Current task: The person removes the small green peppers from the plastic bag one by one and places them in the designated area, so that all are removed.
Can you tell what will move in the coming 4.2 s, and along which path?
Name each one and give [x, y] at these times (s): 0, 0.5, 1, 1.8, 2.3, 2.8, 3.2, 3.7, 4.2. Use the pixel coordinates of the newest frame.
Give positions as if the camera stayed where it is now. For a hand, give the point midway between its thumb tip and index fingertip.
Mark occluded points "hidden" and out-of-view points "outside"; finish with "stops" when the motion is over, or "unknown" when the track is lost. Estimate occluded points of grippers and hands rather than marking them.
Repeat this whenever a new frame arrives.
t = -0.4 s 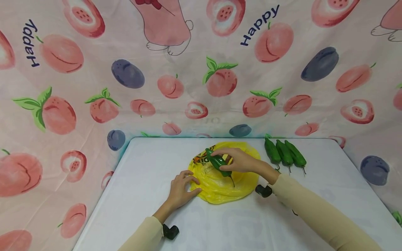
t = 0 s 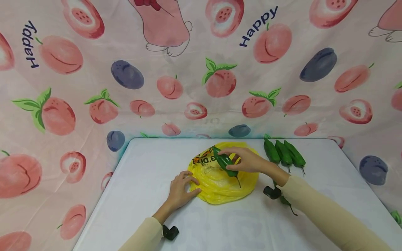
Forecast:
small green pepper: [225, 162] [239, 164] [251, 166] [269, 169] [282, 174] [294, 178] [300, 180] stops
right hand: [223, 162] [236, 163] [249, 164] [267, 166] [280, 169] [292, 174] [299, 175] [300, 176] [299, 179]

